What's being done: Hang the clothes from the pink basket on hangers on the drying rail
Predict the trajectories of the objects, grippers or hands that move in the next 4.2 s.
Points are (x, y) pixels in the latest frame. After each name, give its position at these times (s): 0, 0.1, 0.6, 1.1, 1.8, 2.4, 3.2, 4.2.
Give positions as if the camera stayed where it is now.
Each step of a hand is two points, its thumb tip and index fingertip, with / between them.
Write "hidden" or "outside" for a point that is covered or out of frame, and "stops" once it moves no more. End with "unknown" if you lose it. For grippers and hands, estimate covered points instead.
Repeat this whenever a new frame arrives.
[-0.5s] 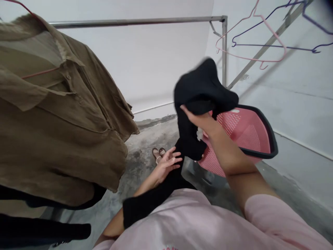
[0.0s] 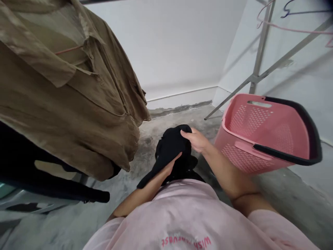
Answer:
black garment with metal buttons: (174, 151) (175, 150) (178, 158) (172, 157) (172, 152) (178, 157) (177, 170) (180, 163)
left hand: (182, 151)/(181, 145) (182, 151)/(180, 143) (162, 138)/(173, 139) (149, 142)/(156, 136) (144, 141)/(149, 135) (170, 148)/(174, 147) (175, 159)/(177, 152) (171, 159)/(171, 160)
right hand: (179, 130)/(177, 132) (184, 124)/(180, 128) (189, 133)/(185, 137) (184, 167)/(176, 144) (190, 142)/(188, 142) (185, 145)/(183, 148) (181, 165)/(182, 166) (189, 149)/(182, 146)

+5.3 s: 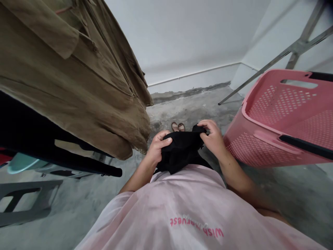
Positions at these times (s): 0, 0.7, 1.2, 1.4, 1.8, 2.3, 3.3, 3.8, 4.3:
black garment with metal buttons: (182, 149) (185, 148) (181, 145) (184, 146) (188, 152) (191, 144) (186, 147) (194, 139) (200, 141)
left hand: (172, 140)/(169, 141) (166, 133)/(168, 134) (156, 130)/(156, 132) (163, 134)/(165, 136) (182, 143)/(184, 142) (165, 138)/(165, 140) (174, 138)/(176, 140) (176, 140)/(174, 136) (187, 178)/(195, 167)
right hand: (203, 133)/(196, 127) (200, 134)/(200, 137) (206, 128)/(202, 127) (207, 128)/(206, 129) (194, 136)/(192, 137) (220, 123)/(218, 128) (195, 137)/(195, 137) (212, 129)/(217, 127) (213, 126)/(212, 122)

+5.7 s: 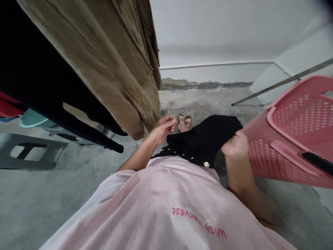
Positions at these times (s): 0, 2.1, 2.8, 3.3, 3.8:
black garment with metal buttons: (206, 140) (190, 139) (193, 141) (199, 142) (196, 144)
left hand: (178, 120)/(175, 123) (175, 117)/(177, 119) (185, 125)/(183, 127) (201, 144)/(198, 126) (190, 135)/(198, 130)
right hand: (229, 124)/(227, 117) (205, 134)/(208, 131) (207, 133)/(207, 130) (206, 134)/(207, 132) (201, 137)/(203, 135)

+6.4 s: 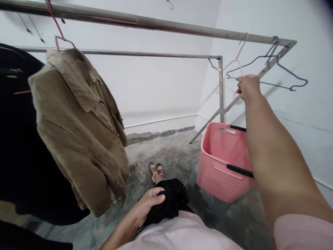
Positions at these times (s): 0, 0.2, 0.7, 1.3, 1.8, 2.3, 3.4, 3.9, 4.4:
black garment with metal buttons: (171, 199) (170, 198) (159, 191) (155, 188) (152, 190) (152, 190) (152, 189) (152, 191) (160, 188)
light pink hanger: (233, 77) (232, 73) (186, 178) (191, 180) (184, 188) (189, 196) (180, 199) hidden hidden
left hand: (166, 196)/(166, 198) (166, 192)/(168, 193) (143, 183)/(143, 176) (133, 178)/(135, 172) (133, 178)/(132, 175) (133, 177)/(133, 173) (140, 182)/(143, 176) (141, 185)/(143, 180) (169, 205)/(173, 205)
right hand: (253, 69)/(236, 81) (241, 76)/(234, 82) (181, 177)/(180, 172) (197, 182)/(191, 188) (188, 191)/(183, 188) (196, 202)/(192, 202) (178, 204)/(176, 199) unknown

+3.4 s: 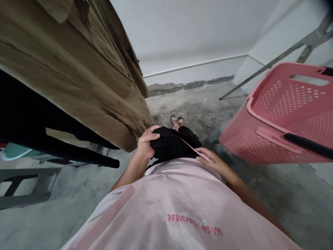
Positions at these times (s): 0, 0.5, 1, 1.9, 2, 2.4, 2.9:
black garment with metal buttons: (173, 144) (173, 146) (181, 144) (186, 127) (184, 132) (189, 129) (185, 131)
light pink hanger: (199, 153) hidden hidden (200, 121) (197, 117) (208, 97) (212, 92)
left hand: (159, 136)/(163, 130) (160, 140)/(163, 134) (190, 162)/(194, 161) (168, 139)/(167, 138) (171, 144)/(172, 143) (185, 168)/(190, 144) (171, 141)/(170, 144)

